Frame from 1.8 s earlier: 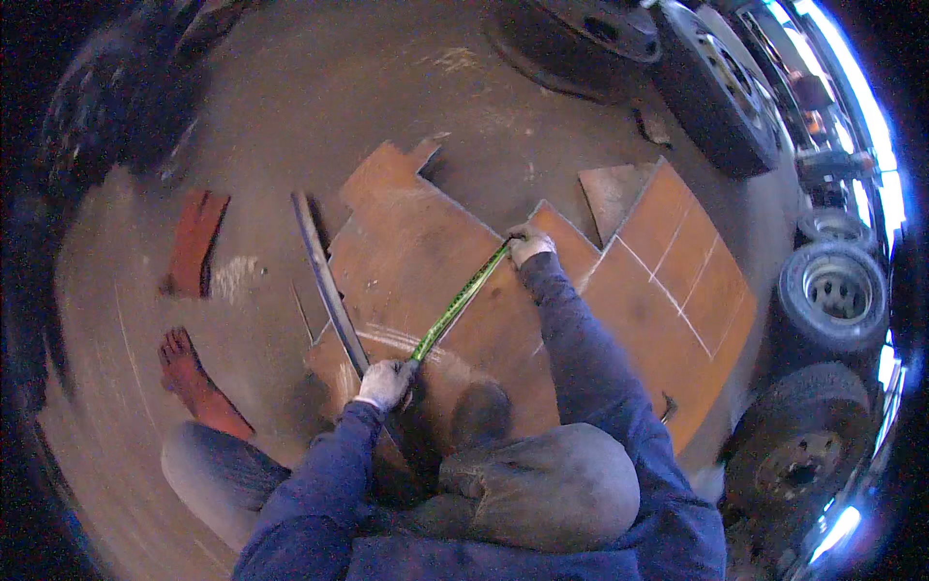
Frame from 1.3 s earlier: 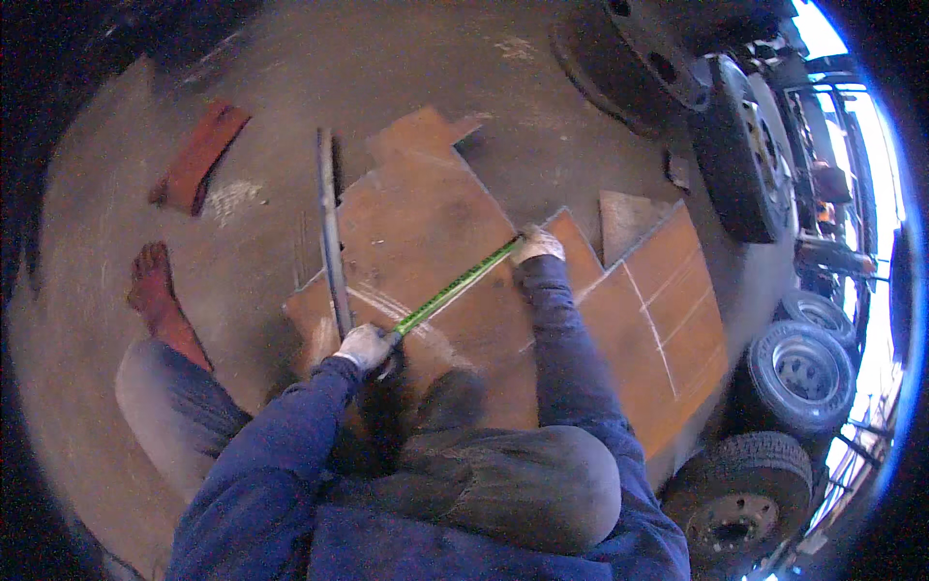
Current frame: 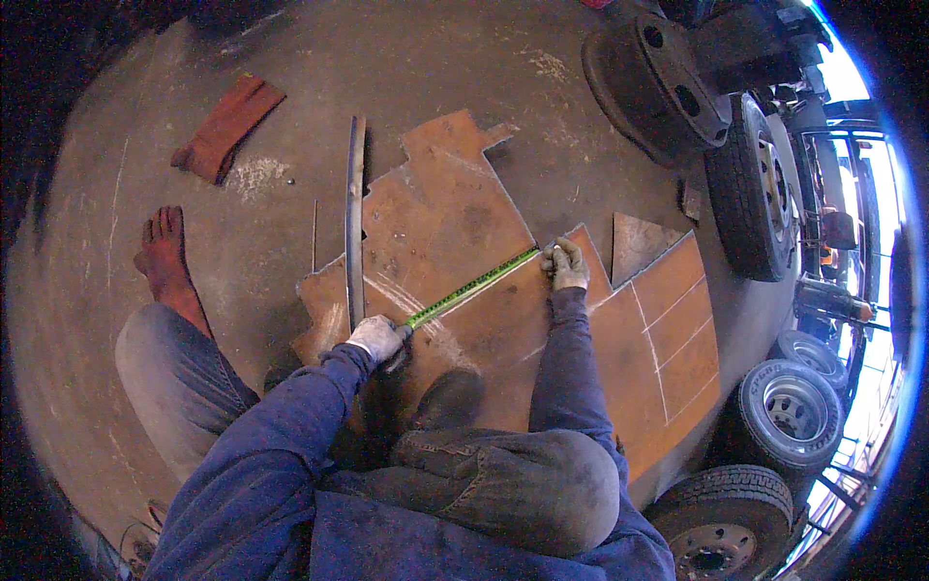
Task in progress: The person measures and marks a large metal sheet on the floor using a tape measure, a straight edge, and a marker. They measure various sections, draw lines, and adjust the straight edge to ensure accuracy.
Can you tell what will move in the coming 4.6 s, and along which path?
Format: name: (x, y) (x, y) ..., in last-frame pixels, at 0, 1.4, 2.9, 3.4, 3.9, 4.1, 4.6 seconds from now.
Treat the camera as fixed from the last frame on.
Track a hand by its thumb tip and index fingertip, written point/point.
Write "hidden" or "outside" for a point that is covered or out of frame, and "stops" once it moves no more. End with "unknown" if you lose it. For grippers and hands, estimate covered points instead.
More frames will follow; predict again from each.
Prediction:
tape measure with green blade: (402, 337) (403, 337) (494, 319) (494, 314) (497, 314) (491, 324) (409, 331)
left hand: (408, 327)/(389, 338) (409, 329)/(390, 337) (477, 300)/(488, 297) (478, 302)/(491, 301) (485, 299)/(497, 296) (476, 303)/(487, 301) (415, 318)/(412, 322)
right hand: (556, 249)/(557, 241) (547, 244)/(550, 237) (544, 270)/(544, 262) stops

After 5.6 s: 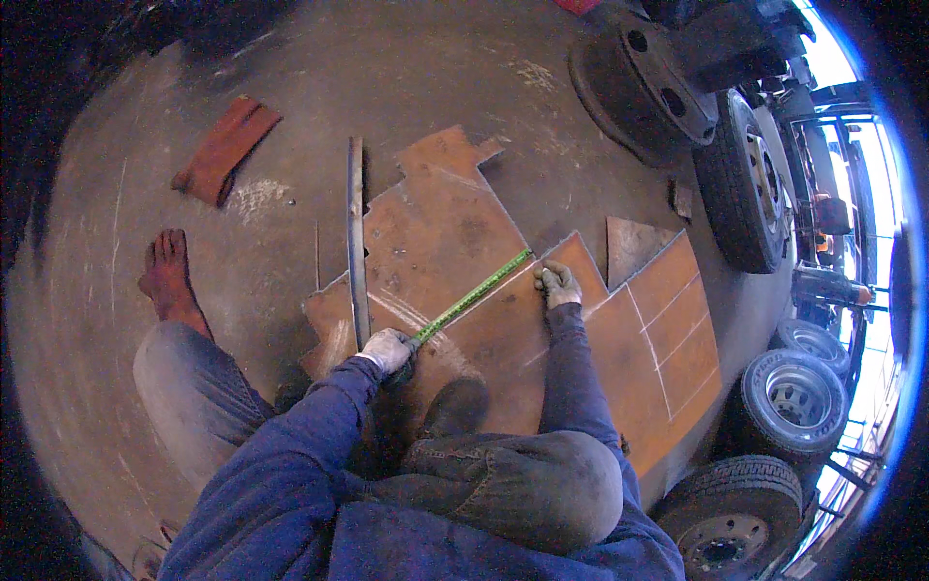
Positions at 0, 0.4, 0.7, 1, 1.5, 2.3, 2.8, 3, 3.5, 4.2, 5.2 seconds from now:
tape measure with green blade: (408, 354) (413, 357) (413, 356) (414, 356) (419, 352) (418, 357) (414, 356) (418, 355) (418, 352) (417, 353) (365, 249)
small white chalk marker: (539, 277) (538, 262) (537, 263) (500, 282) (537, 286) (477, 279) (476, 296) (488, 301) (467, 298) (467, 297) (490, 340)
left hand: (419, 342)/(409, 350) (423, 346)/(414, 356) (424, 346)/(415, 352) (423, 347)/(412, 354) (424, 346)/(415, 352) (425, 348)/(417, 353) (423, 347)/(414, 352) (423, 346)/(415, 351) (424, 347)/(413, 351) (425, 345)/(416, 351) (369, 245)/(359, 251)
right hand: (546, 270)/(545, 264) (543, 258)/(542, 254) (541, 259)/(540, 255) (503, 276)/(504, 272) (532, 288)/(537, 282) (482, 279)/(486, 274) (477, 295)/(485, 289) (485, 308)/(491, 301) (465, 300)/(474, 294) (467, 300)/(474, 292) (492, 334)/(493, 329)

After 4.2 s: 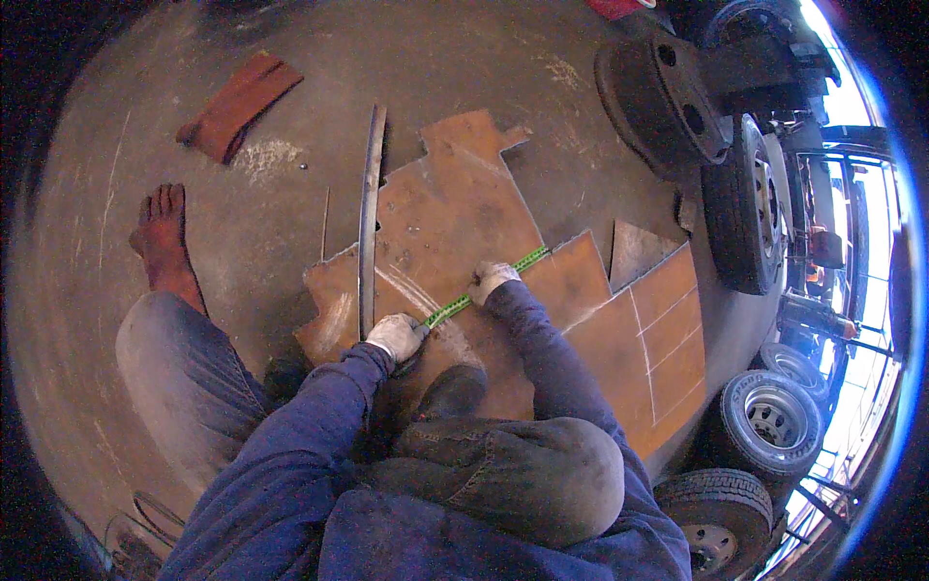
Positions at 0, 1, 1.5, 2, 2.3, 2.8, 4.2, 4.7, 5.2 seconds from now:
tape measure with green blade: (420, 336) (377, 223) (380, 221) (384, 220) (382, 223) (379, 224) (361, 291) hidden hidden
long metal straight edge: (367, 250) (367, 250) (367, 250) (367, 250) (367, 250) (367, 250) (367, 250) (371, 235) (427, 210)
small white chalk marker: (475, 283) (494, 329) (531, 222) (428, 182) (427, 181) (424, 183) hidden hidden hidden
left hand: (428, 328)/(417, 334) (382, 220)/(370, 225) (368, 217)/(362, 219) (369, 218)/(365, 220) (368, 219)/(365, 221) (368, 221)/(363, 223) (363, 279)/(335, 280) (355, 251)/(332, 256) (385, 184)/(376, 181)
right hand: (474, 286)/(481, 279) (497, 323)/(498, 318) (530, 221)/(532, 218) (426, 186)/(430, 178) (424, 188)/(428, 179) (421, 190)/(426, 181) (429, 338)/(428, 330) (374, 362)/(379, 354) (441, 296)/(444, 289)

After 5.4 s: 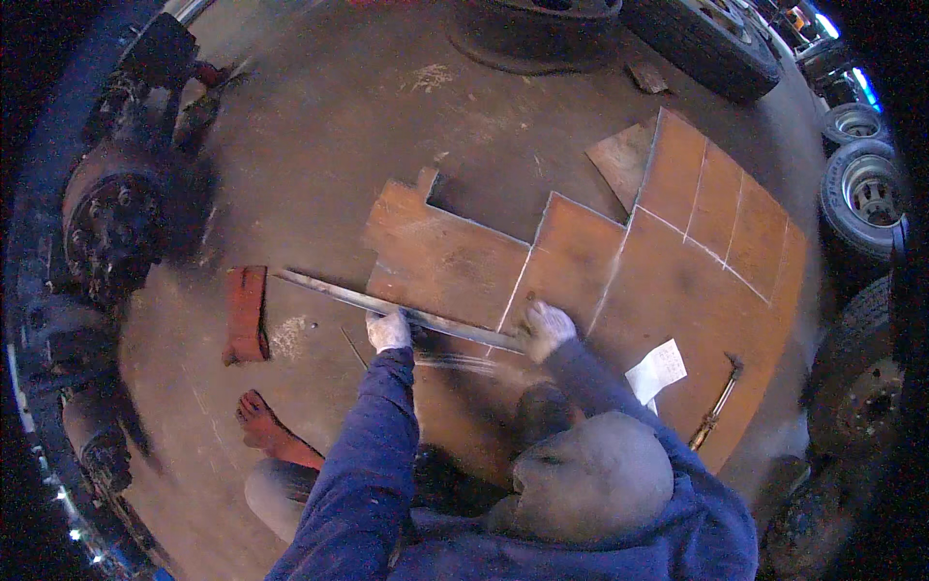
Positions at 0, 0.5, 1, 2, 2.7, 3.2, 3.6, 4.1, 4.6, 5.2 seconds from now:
long metal straight edge: (404, 312) (426, 308) (425, 310) (414, 304) (413, 304) (413, 304) (412, 302) (393, 301) (401, 304) (414, 307)
small white chalk marker: hidden hidden hidden hidden hidden hidden (531, 317) (378, 268) (386, 274) (498, 316)
left hand: (397, 303)/(385, 303) (419, 299)/(405, 303) (422, 302)/(409, 306) (446, 325)/(394, 295) stops
right hand: (518, 341)/(522, 323) (534, 369)/(538, 356) (535, 367)/(538, 356) (538, 366)/(543, 351) (540, 364)/(543, 353) (537, 364)/(541, 354) (526, 317)/(527, 311) (382, 272)/(382, 265) (389, 282)/(386, 274) (507, 323)/(504, 317)

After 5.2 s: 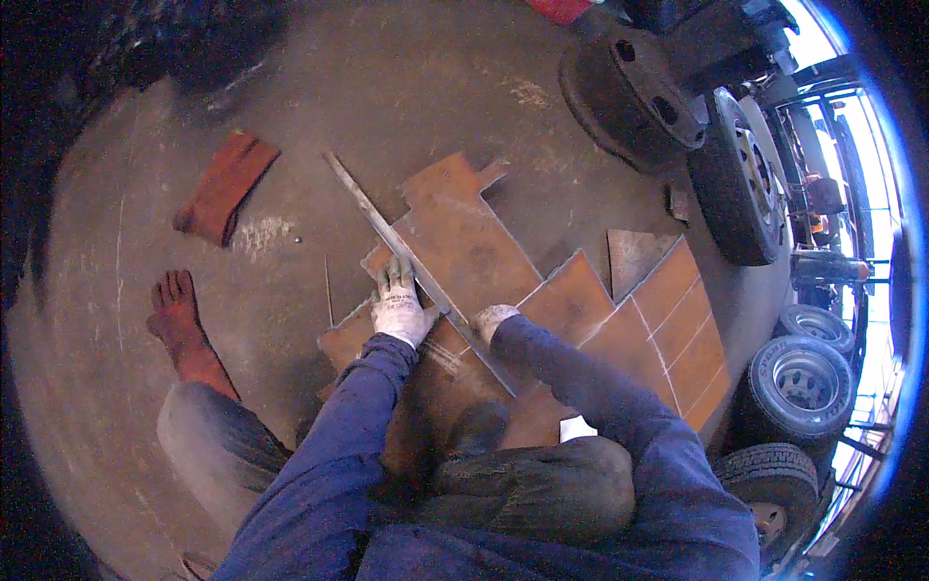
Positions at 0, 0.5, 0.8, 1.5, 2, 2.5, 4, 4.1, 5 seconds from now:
tape measure with green blade: hidden hidden hidden hidden (371, 408) (463, 339) (432, 378) (432, 378) (438, 347)
long metal straight edge: (422, 277) (423, 273) (407, 276) (356, 318) (366, 315) (398, 324) stops
small white chalk marker: (473, 324) (513, 381) hidden hidden hidden hidden hidden hidden hidden
left hand: (441, 311)/(401, 257) (439, 309)/(398, 258) (399, 285)/(383, 289) (374, 391)/(339, 368) (387, 405)/(386, 405) (471, 341)/(472, 307) (451, 364)/(445, 370) (453, 365)/(447, 371) (448, 357)/(445, 339)
right hand: (480, 333)/(476, 326) (521, 371)/(514, 371) (504, 356)/(499, 365) (452, 385)/(459, 371) (452, 377)/(446, 371) (471, 355)/(463, 330) (442, 391)/(425, 373) (445, 388)/(429, 372) (454, 368)/(457, 347)

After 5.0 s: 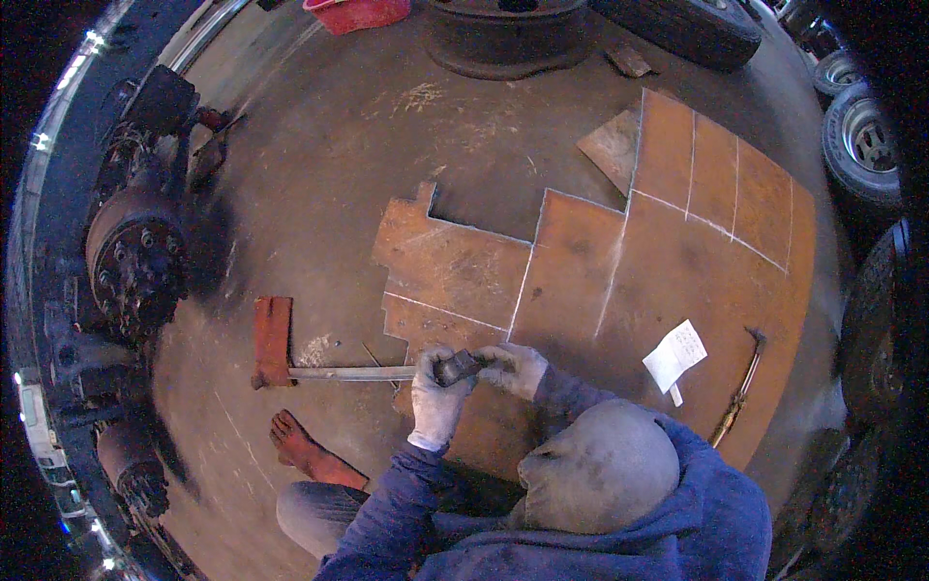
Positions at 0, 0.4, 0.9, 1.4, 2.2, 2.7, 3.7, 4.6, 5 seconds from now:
tape measure with green blade: (456, 367) (478, 380) (367, 340) (317, 260) (311, 242) (375, 230) (387, 227) (388, 220) (381, 224)
left hand: (466, 372)/(456, 358) (495, 390)/(478, 381) (380, 335)/(367, 336) (316, 263)/(310, 256) (305, 244)/(308, 244) (364, 232)/(375, 229) (381, 229)/(391, 224) stops
right hand: (483, 375)/(479, 355) (492, 394)/(490, 378) (595, 308)/(591, 301) (547, 295)/(553, 290) (540, 318)/(544, 315) (582, 399)/(578, 400) (519, 531)/(524, 519) (562, 521)/(571, 521) (511, 408)/(518, 412)

